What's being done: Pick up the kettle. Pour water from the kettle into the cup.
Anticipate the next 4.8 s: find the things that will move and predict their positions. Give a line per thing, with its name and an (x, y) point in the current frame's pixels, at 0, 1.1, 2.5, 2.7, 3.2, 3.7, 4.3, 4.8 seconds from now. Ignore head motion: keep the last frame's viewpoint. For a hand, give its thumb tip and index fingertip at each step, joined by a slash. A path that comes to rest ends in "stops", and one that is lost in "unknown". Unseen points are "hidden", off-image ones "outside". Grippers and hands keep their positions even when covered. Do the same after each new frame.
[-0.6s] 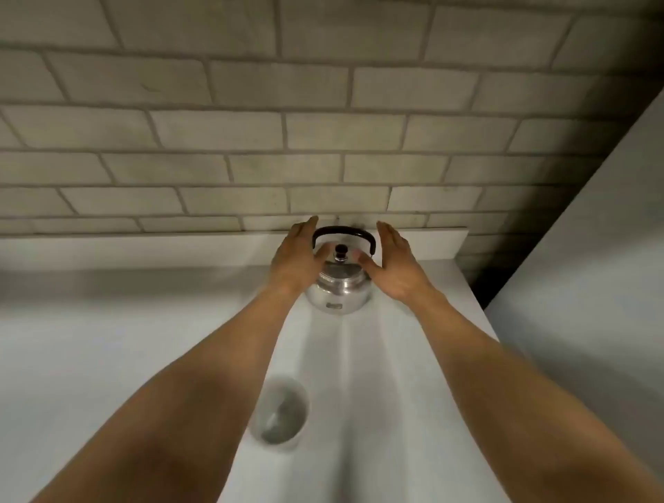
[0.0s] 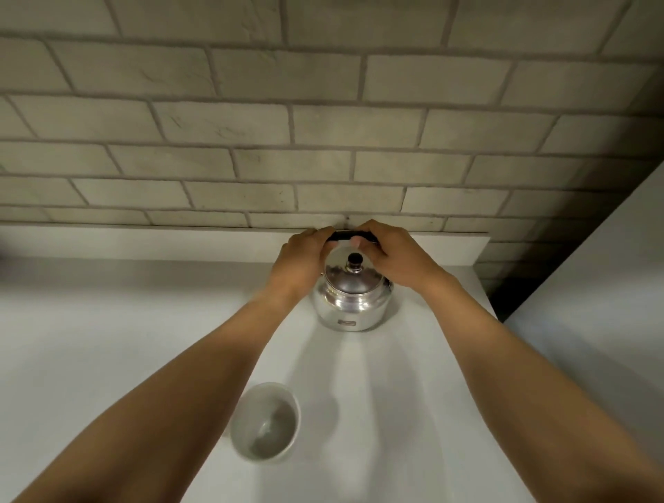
silver kettle with black handle: (353, 288) (410, 453) (412, 434) (419, 432) (426, 433) (433, 434) (438, 429) (438, 425)
left hand: (335, 238)/(335, 234) (407, 497)/(390, 425) (376, 457)/(365, 400) (379, 455)/(367, 396) (383, 458)/(366, 399) (384, 465)/(366, 400) (386, 459)/(367, 401) (385, 455)/(367, 401)
right hand: (357, 238)/(354, 241) (418, 388)/(410, 373) (303, 386)/(301, 365) (299, 381)/(297, 368) (291, 382)/(295, 366) (284, 384)/(291, 366) (281, 385)/(298, 366) (281, 387)/(298, 370)

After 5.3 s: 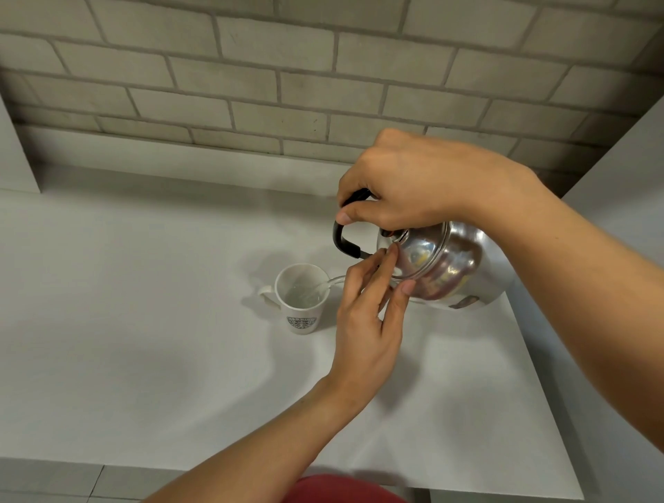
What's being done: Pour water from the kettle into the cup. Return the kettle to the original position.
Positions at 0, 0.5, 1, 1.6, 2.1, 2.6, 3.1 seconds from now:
silver kettle with black handle: (445, 256) (443, 256) (424, 265) (418, 288) (417, 278) (376, 206) (370, 199)
left hand: (401, 282)/(390, 245) (398, 281)/(387, 244) (389, 285)/(383, 251) (375, 251)/(361, 241) (395, 222)/(403, 205) (359, 165)/(365, 155) (352, 163)/(360, 153)
right hand: (335, 212)/(345, 212) (329, 214)/(339, 215) (338, 210)/(340, 210) (414, 219)/(409, 209) (443, 221)/(428, 200) (414, 189)/(407, 157) (406, 186)/(395, 155)

